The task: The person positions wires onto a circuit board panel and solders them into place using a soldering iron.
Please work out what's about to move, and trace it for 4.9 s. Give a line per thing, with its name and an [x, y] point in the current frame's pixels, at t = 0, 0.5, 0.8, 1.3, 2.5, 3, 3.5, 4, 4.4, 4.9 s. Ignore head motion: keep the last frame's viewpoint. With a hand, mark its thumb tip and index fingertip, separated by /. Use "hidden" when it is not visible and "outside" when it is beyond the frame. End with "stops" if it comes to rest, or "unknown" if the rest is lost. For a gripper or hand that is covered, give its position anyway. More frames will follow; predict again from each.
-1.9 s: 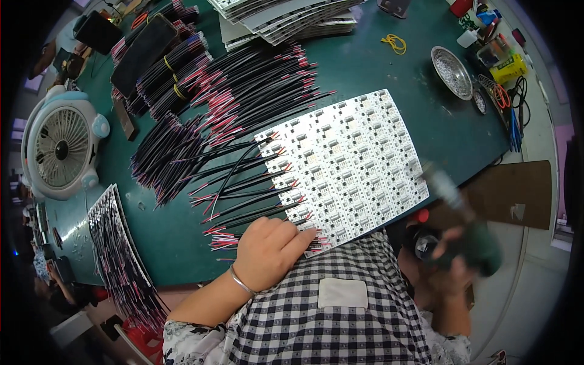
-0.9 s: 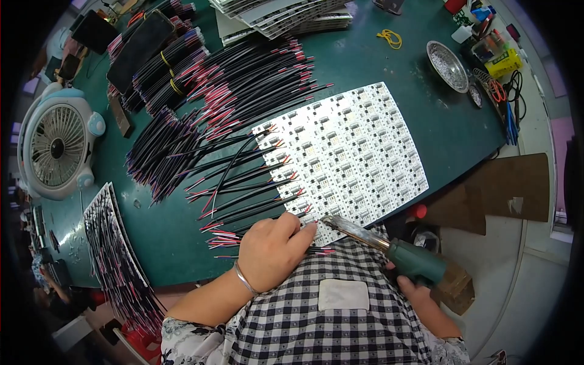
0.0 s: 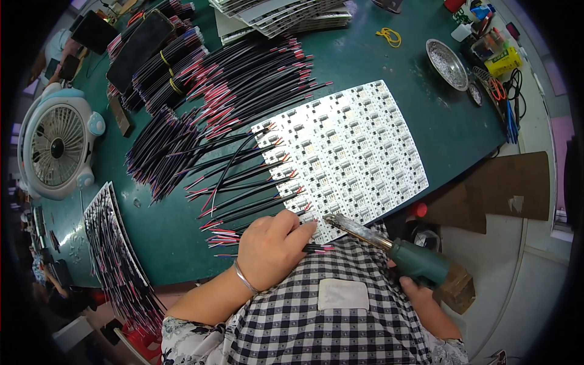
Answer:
green soldering gun: [404, 254] [399, 255] [410, 258] [401, 258] [408, 263] [408, 262] [401, 265] [396, 264] [403, 264] [398, 265]
bunch of black wires with red and white tips: [267, 242] [267, 242] [267, 242] [267, 241] [270, 251] stops
left hand: [297, 252]/[314, 226] [297, 253]/[314, 227] [296, 252]/[315, 228] [296, 250]/[314, 230] [302, 251]/[312, 241] [300, 254]/[315, 240] stops
right hand: [393, 280]/[400, 258] [390, 280]/[394, 262] [395, 281]/[398, 265] [392, 279]/[395, 264] [402, 287]/[404, 265] [399, 284]/[404, 266] [394, 285]/[396, 269] stops

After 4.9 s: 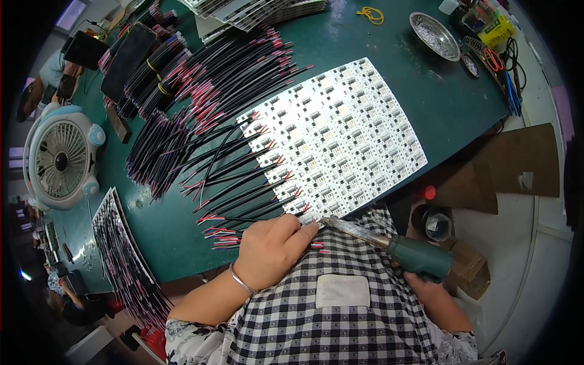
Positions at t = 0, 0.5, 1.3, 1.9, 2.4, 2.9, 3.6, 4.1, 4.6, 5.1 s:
green soldering gun: [402, 250] [407, 248] [407, 249] [403, 252] [443, 163] [420, 124] [424, 122] [418, 118] [412, 121] [415, 89]
bunch of black wires with red and white tips: [268, 244] [267, 243] [267, 242] [269, 244] [266, 245] [48, 280] hidden hidden hidden hidden
bunch of black wires with blue and purple tips: [152, 135] [152, 135] [152, 135] [152, 135] [152, 135] [152, 135] [151, 132] [134, 146] [188, 153] [151, 116]
right hand: [400, 271]/[402, 255] [402, 272]/[403, 256] [404, 272]/[403, 254] [401, 275]/[403, 257] [447, 200]/[427, 171] [422, 142]/[403, 126] [429, 149]/[412, 131] [423, 142]/[407, 124] [423, 144]/[401, 135] [430, 114]/[409, 102]

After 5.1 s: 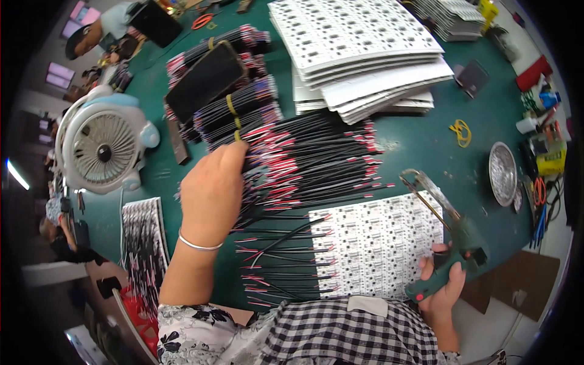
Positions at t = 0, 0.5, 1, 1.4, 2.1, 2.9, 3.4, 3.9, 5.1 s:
green soldering gun: [462, 233] [456, 237] [436, 270] [411, 268] [395, 267] [394, 271] [420, 269] [407, 281] [399, 282]
bunch of black wires with blue and purple tips: [228, 182] [203, 191] [292, 222] [290, 225] [291, 225] [292, 224] [292, 227] [289, 235] [294, 236]
left hand: [233, 170]/[244, 144] [207, 185]/[214, 162] [316, 231]/[326, 219] [317, 230]/[329, 216] [317, 228]/[330, 215] [319, 228]/[325, 218] [314, 232]/[325, 219] [313, 238]/[329, 228] [314, 239]/[331, 229]
right hand: [460, 263]/[451, 239] [452, 267]/[447, 243] [419, 296]/[421, 270] [397, 296]/[400, 272] [392, 292]/[394, 273] [394, 294]/[393, 278] [408, 298]/[402, 272] [395, 307]/[398, 286] [388, 307]/[390, 293]

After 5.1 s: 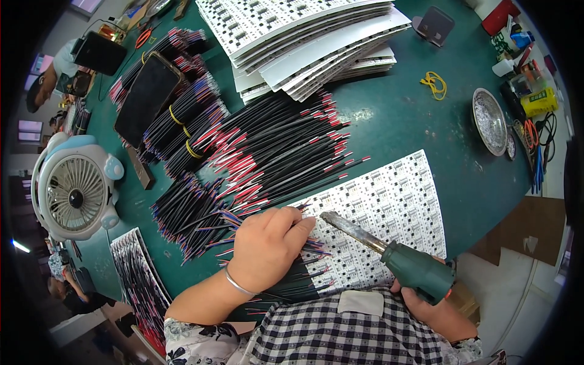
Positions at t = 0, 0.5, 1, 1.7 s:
green soldering gun: [400, 260] [396, 262] [421, 259] [403, 268]
bunch of black wires with blue and purple tips: [272, 237] [273, 239] [274, 254] [277, 254]
left hand: [295, 235]/[310, 221] [299, 236]/[312, 223] [299, 261]/[311, 243] [302, 251]/[316, 236]
right hand: [394, 289]/[393, 274] [397, 285]/[399, 268] [415, 293]/[406, 262] [397, 298]/[404, 267]

